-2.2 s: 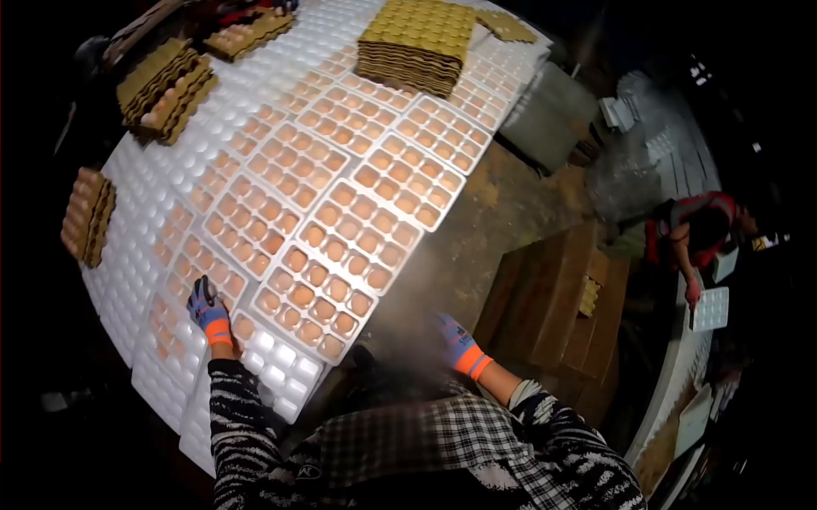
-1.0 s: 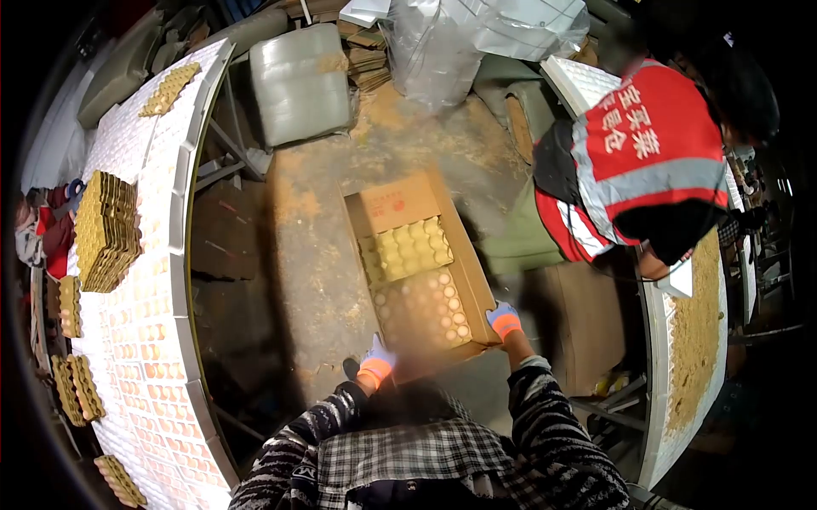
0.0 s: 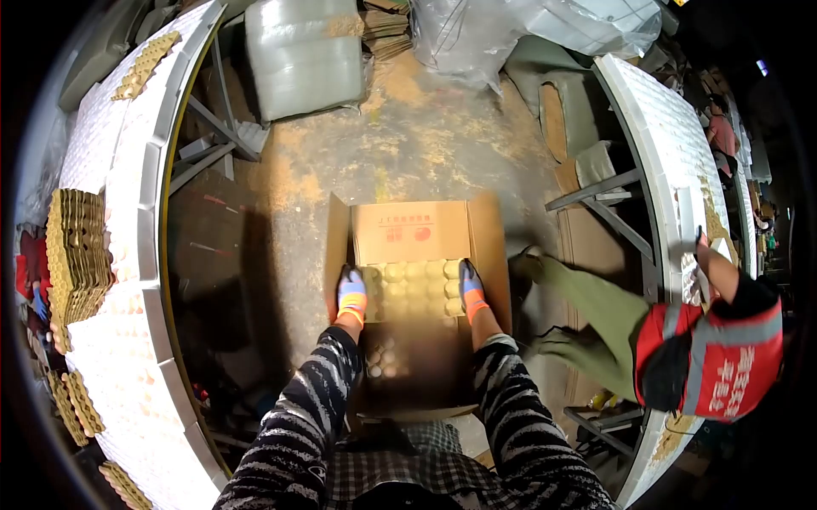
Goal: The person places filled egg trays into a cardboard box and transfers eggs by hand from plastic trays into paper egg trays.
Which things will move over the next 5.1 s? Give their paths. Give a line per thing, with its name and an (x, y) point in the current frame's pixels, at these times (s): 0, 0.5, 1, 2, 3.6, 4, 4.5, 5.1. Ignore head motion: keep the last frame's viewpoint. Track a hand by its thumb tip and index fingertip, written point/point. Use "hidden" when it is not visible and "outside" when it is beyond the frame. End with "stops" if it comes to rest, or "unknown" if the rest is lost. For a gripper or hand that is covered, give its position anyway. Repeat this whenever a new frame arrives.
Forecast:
empty yellow paper egg tray: (411, 289) (412, 294) (411, 291) (331, 459) hidden hidden (51, 291) (55, 293)
left hand: (355, 269)/(346, 267) (352, 263)/(369, 263) (355, 273)/(377, 265) (290, 461)/(283, 430) unknown
right hand: (458, 262)/(461, 257) (470, 261)/(466, 257) (473, 271)/(465, 268) (351, 461)/(330, 435) unknown

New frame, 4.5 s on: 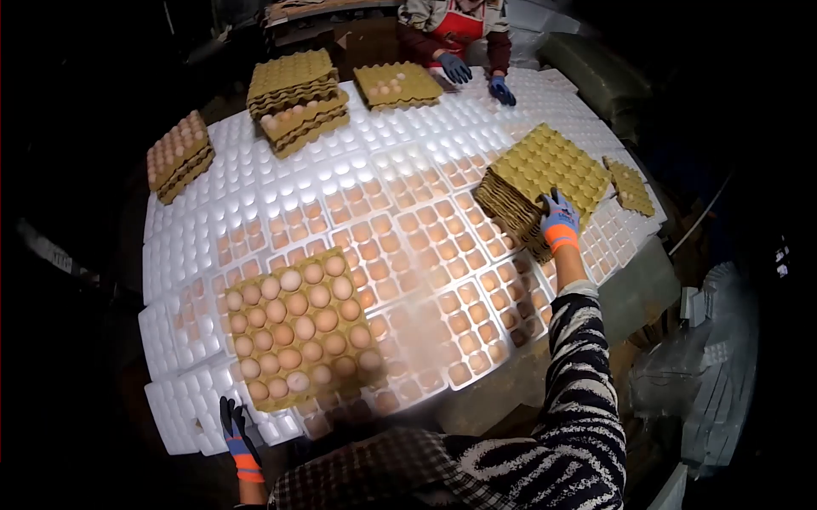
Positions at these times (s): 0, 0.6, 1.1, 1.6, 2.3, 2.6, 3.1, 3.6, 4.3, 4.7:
left hand: (231, 413)/(221, 397) (261, 406)/(253, 386) (253, 382)/(239, 356) (241, 362)/(234, 334) (239, 436)/(241, 422) (226, 409)/(219, 387) (244, 406)/(239, 383) (266, 372)/(267, 352) (220, 346)/(215, 324) (243, 336)/(233, 310)
right hand: (544, 214)/(543, 194) (284, 405)/(269, 386) (258, 377)/(255, 365) (260, 344)/(257, 331) (265, 442)/(259, 428) (240, 428)/(233, 411) (298, 399)/(286, 383) (301, 374)/(294, 354) (297, 336)/(293, 323) (303, 334)/(298, 321)

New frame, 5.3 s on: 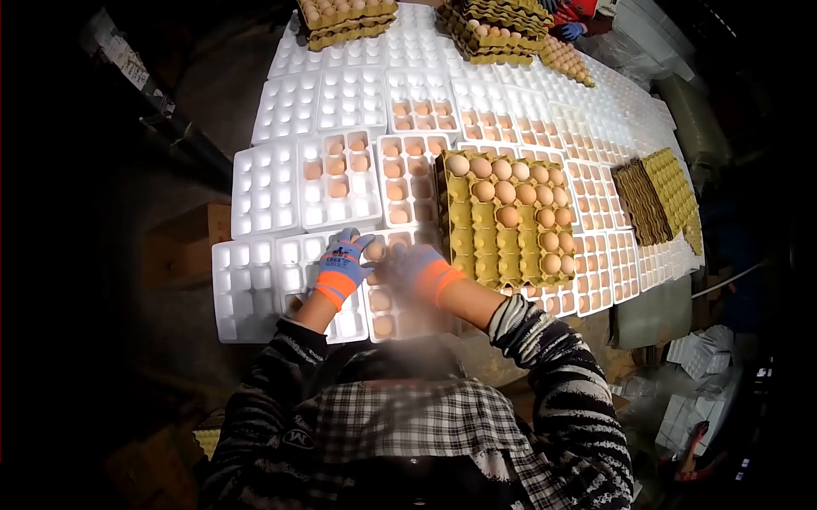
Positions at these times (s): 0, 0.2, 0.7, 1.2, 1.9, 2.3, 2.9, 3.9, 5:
left hand: (370, 263)/(369, 236) (350, 244)/(346, 222) (374, 189)/(368, 165) (385, 184)/(390, 162) (462, 178)/(466, 152) (479, 177)/(481, 148) (313, 320)/(307, 289) (308, 301)/(308, 274) (560, 246)/(571, 228)
right hand: (398, 273)/(397, 263) (409, 274)/(408, 264) (410, 300)/(407, 290) (417, 323)/(403, 310) (532, 203)/(530, 178) (530, 177)/(521, 156) (396, 326)/(378, 299) (345, 308)/(328, 293) (578, 280)/(579, 254)

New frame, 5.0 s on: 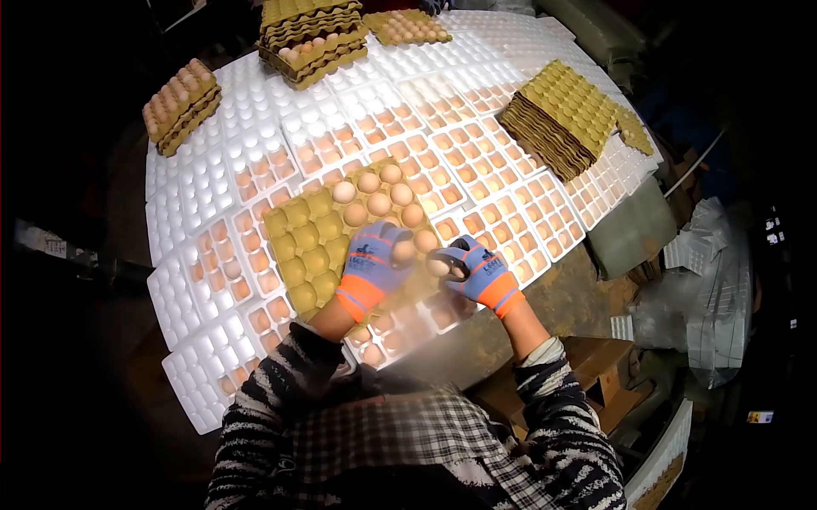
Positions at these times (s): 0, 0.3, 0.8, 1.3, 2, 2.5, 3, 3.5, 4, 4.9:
left hand: (403, 258)/(407, 232) (396, 242)/(387, 217) (352, 226)/(347, 198) (210, 345)/(197, 328) (201, 351)/(189, 332) (222, 317)/(212, 298) (261, 246)/(247, 217) (346, 184)/(348, 165) (374, 170)/(389, 154) (209, 425)/(191, 416)
right hand: (449, 282)/(440, 252) (448, 257)/(437, 223) (461, 247)/(438, 227) (248, 364)/(239, 341) (211, 352)/(200, 338) (230, 344)/(211, 322) (386, 221)/(375, 198) (429, 216)/(418, 187) (428, 198)/(415, 168) (218, 399)/(197, 384)

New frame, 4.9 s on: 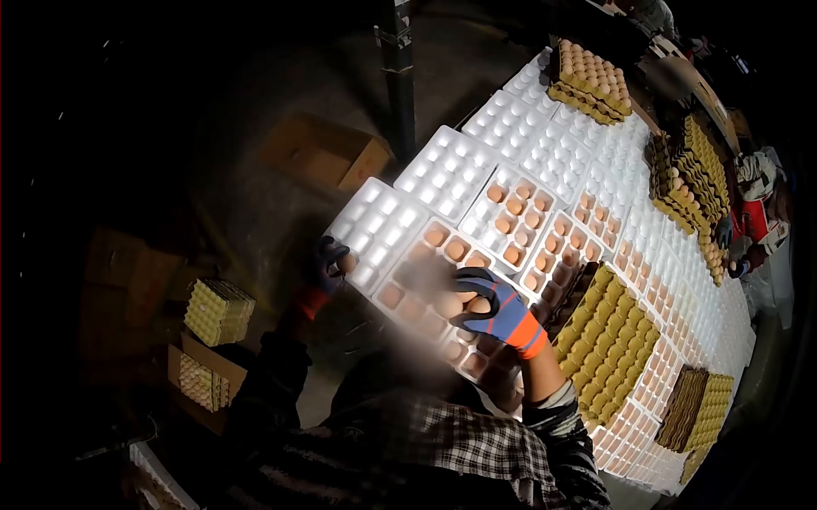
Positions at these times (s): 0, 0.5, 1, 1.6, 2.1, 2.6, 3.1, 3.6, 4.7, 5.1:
yellow paper egg tray: (609, 344) (609, 344) (609, 344) (650, 375) (730, 414) (713, 411) stops
left hand: (345, 270)/(347, 248) (330, 250)/(331, 229) (346, 220)/(340, 202) (427, 223)/(422, 193) (515, 329)/(531, 294) (559, 370)/(581, 346) (546, 364)/(563, 345) (565, 336)/(577, 319) (370, 225)/(375, 206) (374, 187)/(382, 174)
right hand: (465, 321)/(460, 285) (367, 265)/(362, 250) (387, 264)/(395, 227) (614, 416)/(631, 397) (704, 442)/(711, 432) (646, 397)/(659, 381) (580, 398)/(592, 380) (590, 383)/(609, 367) (409, 219)/(408, 203) (386, 214)/(386, 192)

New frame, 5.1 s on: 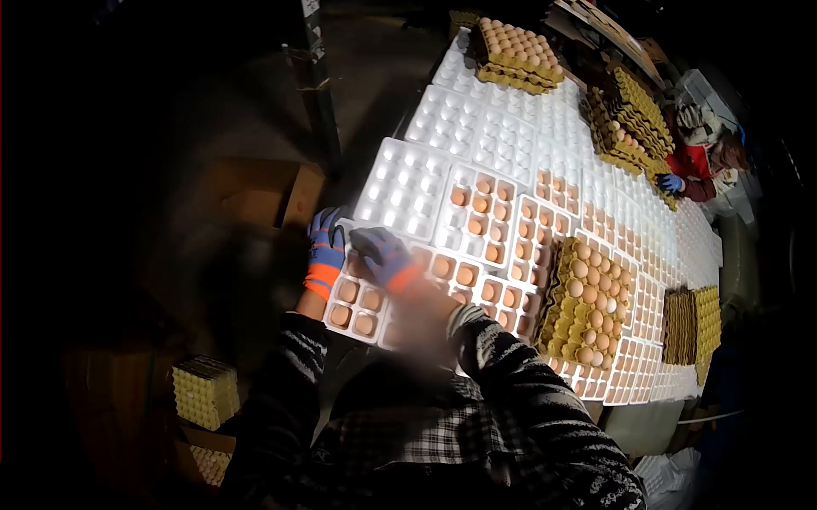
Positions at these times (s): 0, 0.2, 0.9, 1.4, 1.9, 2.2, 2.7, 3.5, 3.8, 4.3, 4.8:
left hand: (338, 230)/(342, 213) (345, 235)/(353, 221) (582, 293)/(594, 273) (580, 263)/(586, 243) (560, 259)/(566, 233) (452, 243)/(458, 222) (430, 231)/(425, 210) (480, 221)/(484, 195) (587, 368)/(600, 351) (597, 336)/(611, 322) (612, 313)/(615, 307)
right hand: (364, 259)/(356, 234) (384, 276)/(373, 253) (616, 303)/(617, 288) (617, 283)/(622, 262) (591, 267)/(597, 243) (491, 243)/(487, 229) (456, 186)/(452, 172) (621, 333)/(624, 318) (598, 368)/(600, 354) (622, 368)/(629, 353) (627, 346)/(637, 328)

